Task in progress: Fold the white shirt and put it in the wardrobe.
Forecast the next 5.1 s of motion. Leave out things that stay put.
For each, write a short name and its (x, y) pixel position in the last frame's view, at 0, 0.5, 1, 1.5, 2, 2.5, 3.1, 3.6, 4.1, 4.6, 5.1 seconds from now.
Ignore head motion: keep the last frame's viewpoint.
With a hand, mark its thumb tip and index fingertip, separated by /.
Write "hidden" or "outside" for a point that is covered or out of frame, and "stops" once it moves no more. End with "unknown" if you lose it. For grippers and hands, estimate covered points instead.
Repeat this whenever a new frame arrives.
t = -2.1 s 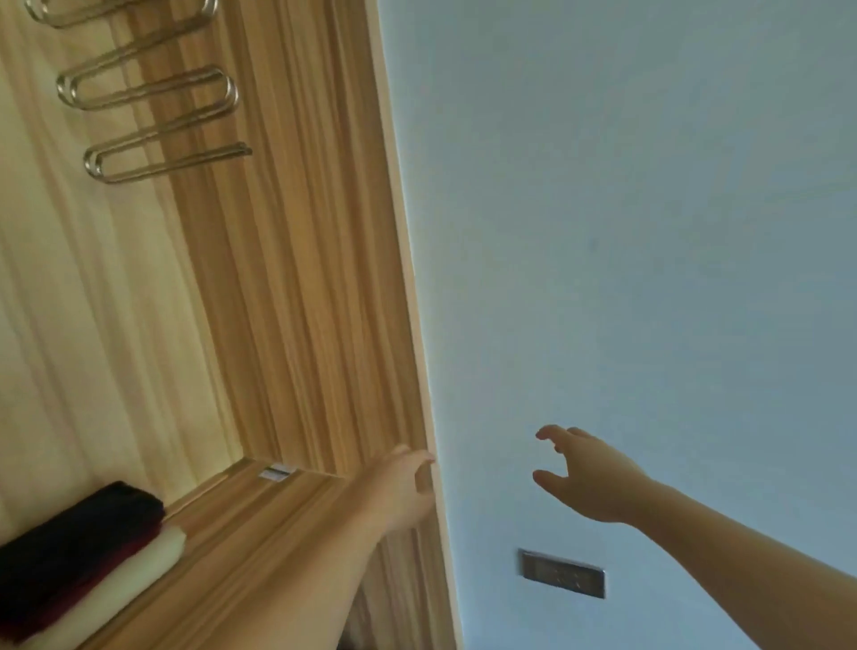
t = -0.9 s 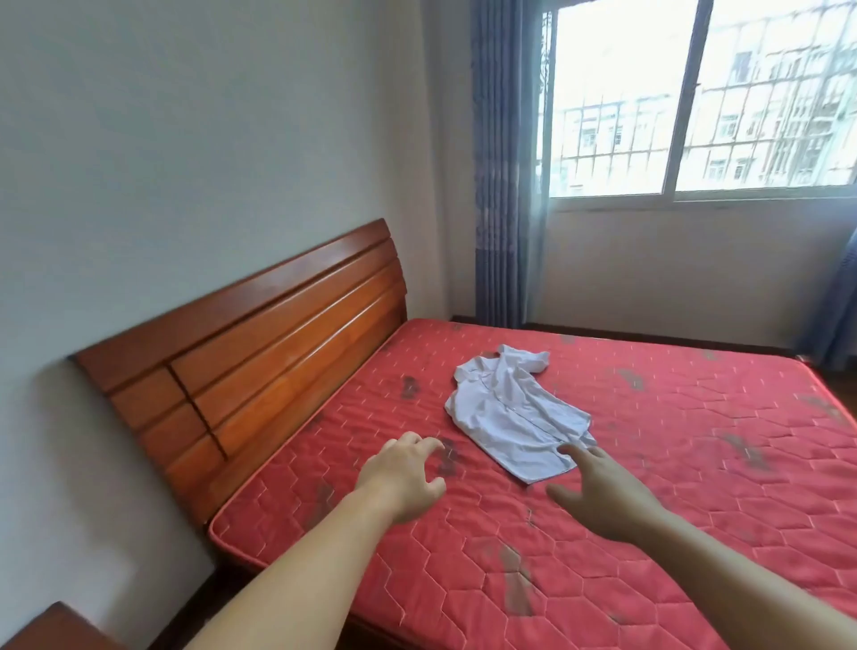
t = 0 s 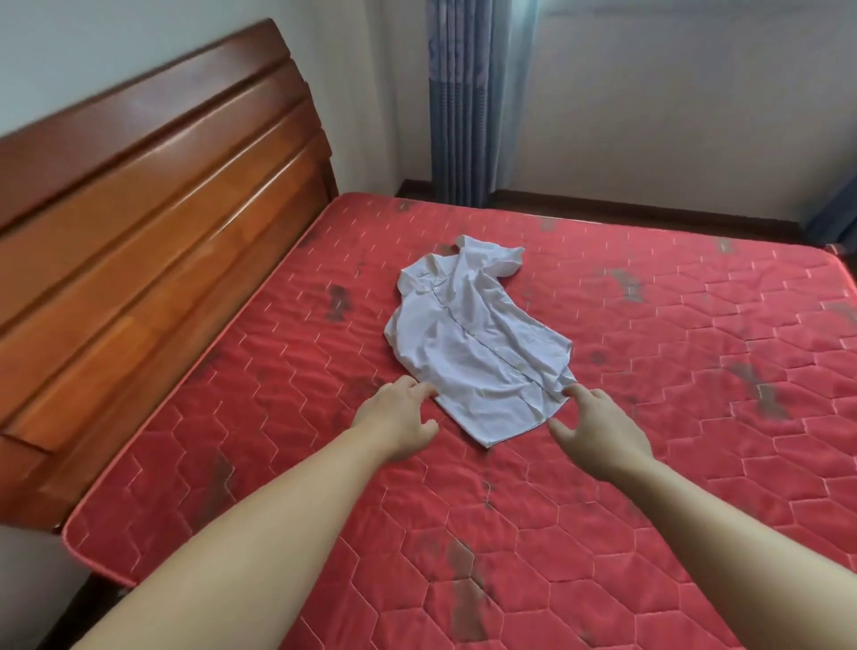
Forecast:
white button-up shirt: (475, 342) (475, 342) (486, 359) (515, 375) (552, 417) (567, 426) (571, 427) (581, 421) (574, 427) (576, 433) (569, 436)
left hand: (436, 420)/(436, 386) (449, 401)/(459, 383) (450, 416)/(451, 401) (495, 425)/(492, 427) (530, 490)/(531, 465) (571, 506)/(566, 481) (525, 472)/(529, 453) (539, 430)/(549, 435) (526, 437)/(530, 440) (535, 428)/(531, 437) (533, 497)/(542, 468)
right hand: (548, 415)/(562, 385) (513, 402)/(523, 388) (470, 425)/(471, 426) (586, 477)/(586, 472) (624, 488)/(614, 476) (612, 480)/(602, 479) (528, 497)/(531, 463) (566, 457)/(577, 444) (585, 482)/(584, 483) (598, 552)/(590, 553) (619, 491)/(602, 489)

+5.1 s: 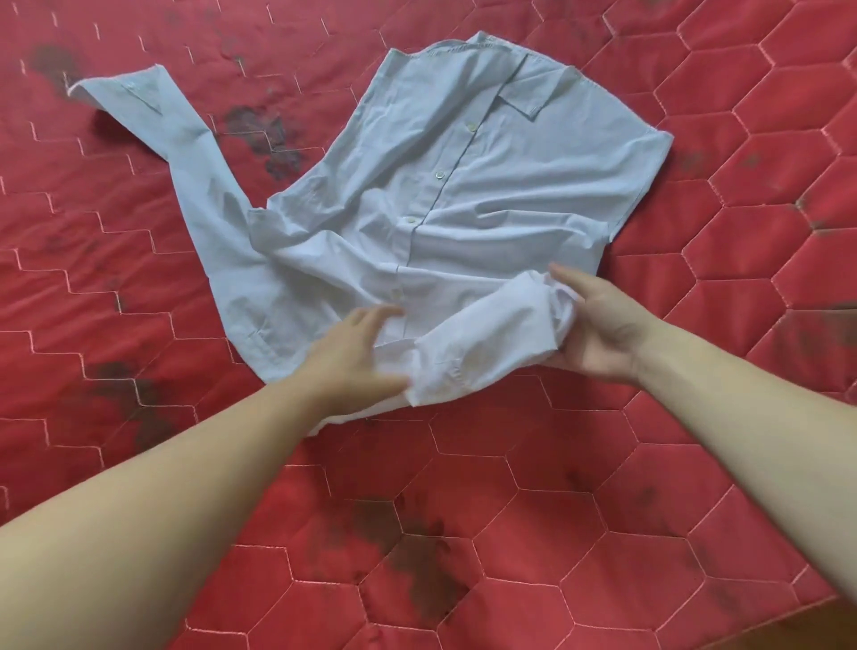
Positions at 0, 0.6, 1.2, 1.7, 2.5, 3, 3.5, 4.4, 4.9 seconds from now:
white button-up shirt: (422, 235) (432, 231) (451, 241) (420, 270) (430, 274) (434, 283) (432, 291) (461, 289) (485, 302)
left hand: (412, 382)/(405, 320) (477, 263)/(484, 296) (537, 346)/(517, 380) (554, 439)/(507, 466) (495, 459)/(506, 465) (488, 435)/(514, 422) (511, 495)/(513, 472) (508, 327)/(510, 314) (540, 249)/(529, 208)
right hand: (528, 276)/(502, 290) (502, 302)/(491, 306) (660, 230)/(583, 275) unknown

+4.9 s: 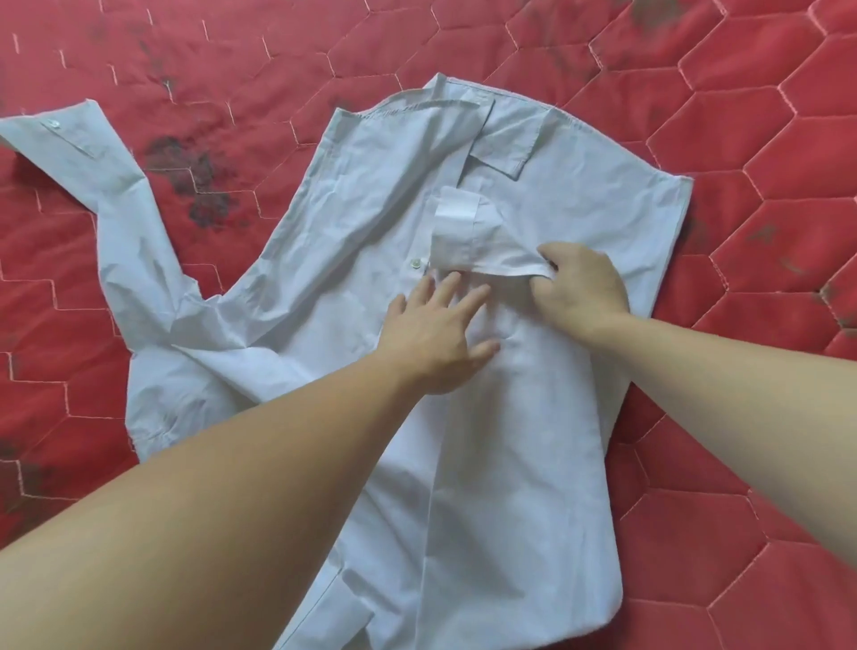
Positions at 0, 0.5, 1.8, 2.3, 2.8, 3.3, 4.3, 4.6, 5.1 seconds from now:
white button-up shirt: (428, 395) (430, 381) (446, 324) (422, 324) (303, 303) (318, 377) (421, 336) (432, 331) (372, 362)
left hand: (496, 337)/(489, 281) (474, 266)/(474, 217) (293, 220)/(275, 184) (178, 305)/(129, 281) (143, 377)/(147, 333) (194, 427)/(217, 376) (209, 380)/(219, 352) (213, 393)/(218, 350) (150, 429)/(158, 407)
right hand: (544, 270)/(548, 282) (605, 191)/(581, 214) (458, 178)/(498, 94) (297, 238)/(310, 183) (75, 322)/(138, 320) (54, 271)/(58, 294) (369, 118)/(369, 104) (412, 188)/(427, 184) (292, 493)/(309, 458)

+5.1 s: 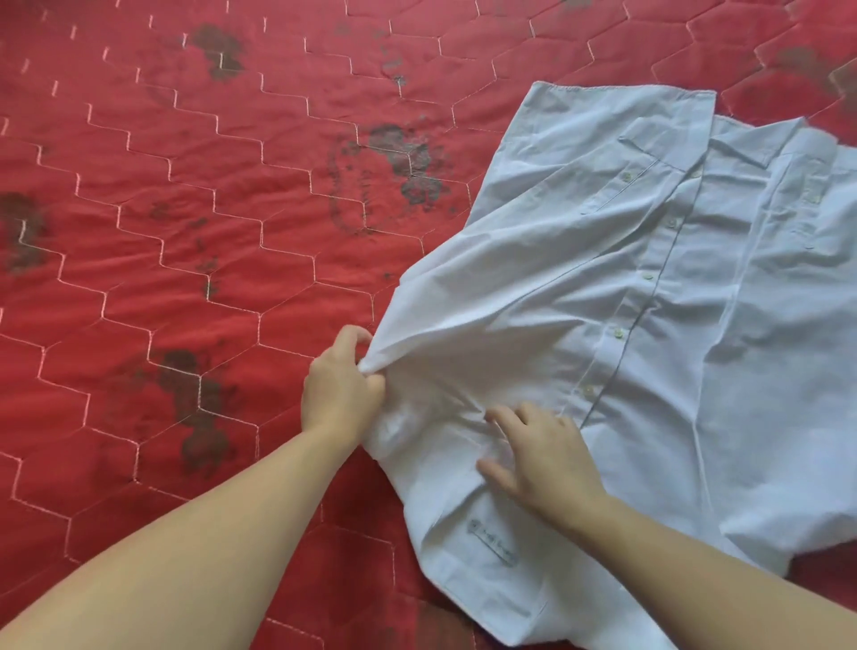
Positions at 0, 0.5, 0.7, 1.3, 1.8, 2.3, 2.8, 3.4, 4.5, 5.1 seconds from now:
white button-up shirt: (623, 348) (620, 381) (631, 385) (667, 552) (661, 518) (639, 464) (617, 445) (612, 479) (623, 430) (642, 394)
left hand: (365, 369)/(377, 350) (470, 523)/(450, 486) (464, 572)/(468, 524) outside (435, 464)/(441, 441) (385, 467)/(399, 448) (373, 414)/(377, 425) (377, 414)/(390, 424) (498, 306)/(487, 301) (512, 258)/(494, 281)
right hand: (484, 463)/(491, 435) (508, 625)/(541, 576) outside/(541, 609) outside (550, 599)/(554, 598) (415, 532)/(427, 539) (391, 632)/(394, 618) (372, 649)/outside (595, 256)/(609, 277) (663, 200)/(661, 202)

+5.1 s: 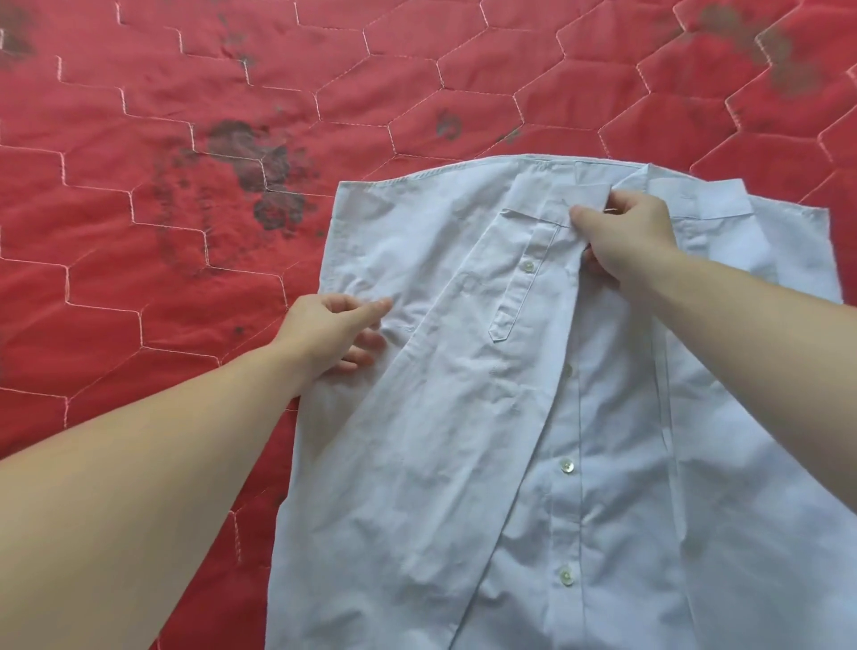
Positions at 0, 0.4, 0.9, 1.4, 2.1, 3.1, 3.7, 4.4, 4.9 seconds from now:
white button-up shirt: (562, 449) (568, 464) (564, 503) (581, 585) (603, 636) (598, 594) outside outside outside
left hand: (392, 297)/(378, 324) (393, 314)/(383, 322) (482, 613)/(491, 554) outside outside outside outside outside outside
right hand: (573, 209)/(570, 212) (590, 200)/(579, 195) (638, 558)/(628, 492) outside outside outside outside outside outside

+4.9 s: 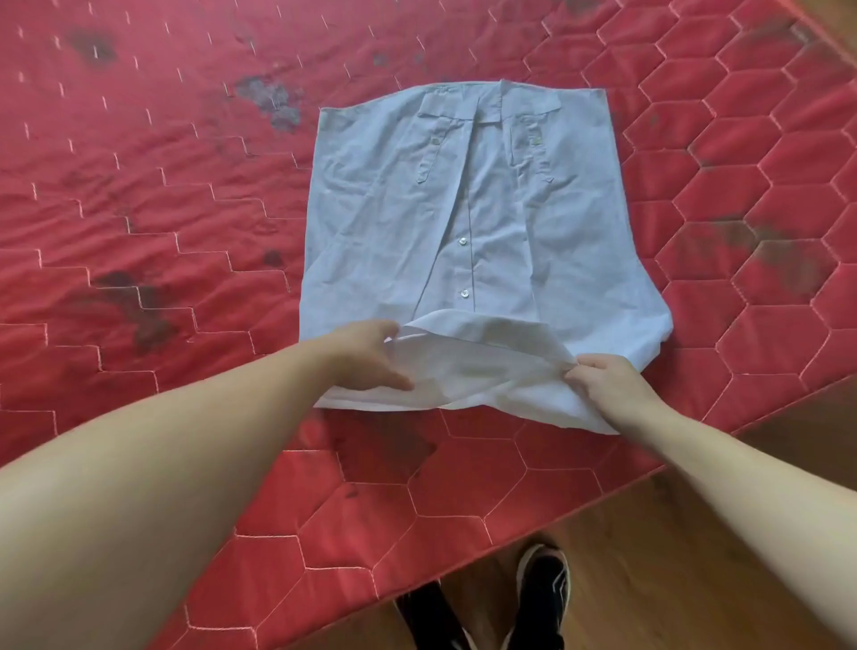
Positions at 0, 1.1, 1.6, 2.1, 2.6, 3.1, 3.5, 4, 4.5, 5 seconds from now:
white button-up shirt: (471, 261) (476, 238) (472, 224) (472, 225) (469, 223) (482, 208) (487, 202) (489, 201) (483, 214) (476, 228)
left hand: (406, 377)/(397, 359) (410, 316)/(388, 283) (527, 321)/(518, 275) (518, 302)/(501, 258) (560, 312)/(574, 269) (613, 307)/(605, 311) (627, 308)/(620, 312) (633, 293)/(613, 299) (595, 318)/(589, 300) (526, 343)/(533, 304)
right hand: (569, 378)/(578, 393) (550, 304)/(569, 268) (569, 221)/(568, 220) (580, 325)/(595, 328) (657, 288)/(650, 296) (635, 299)/(642, 296) (619, 296)/(614, 303) (620, 332)/(613, 333) (627, 335)/(640, 345) (627, 335)/(635, 339)

